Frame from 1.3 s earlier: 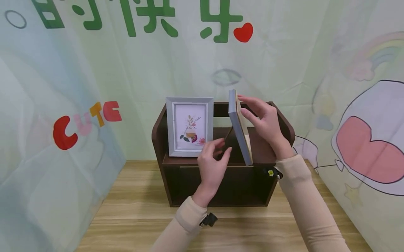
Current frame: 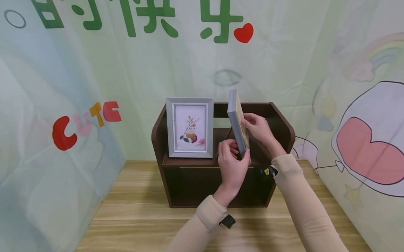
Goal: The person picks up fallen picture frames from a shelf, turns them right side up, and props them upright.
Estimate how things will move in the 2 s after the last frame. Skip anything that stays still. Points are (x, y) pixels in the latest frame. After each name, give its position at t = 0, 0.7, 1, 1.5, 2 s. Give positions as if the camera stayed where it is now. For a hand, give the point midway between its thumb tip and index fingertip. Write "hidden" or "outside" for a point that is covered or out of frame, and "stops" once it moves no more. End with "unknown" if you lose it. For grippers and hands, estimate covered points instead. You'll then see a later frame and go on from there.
gold picture frame with green leaf print: (239, 126) (236, 124) (238, 124) (245, 124) (250, 124)
left hand: (234, 145) (221, 141) (219, 139) stops
right hand: (233, 118) (241, 121) (246, 121) (255, 126) (260, 130)

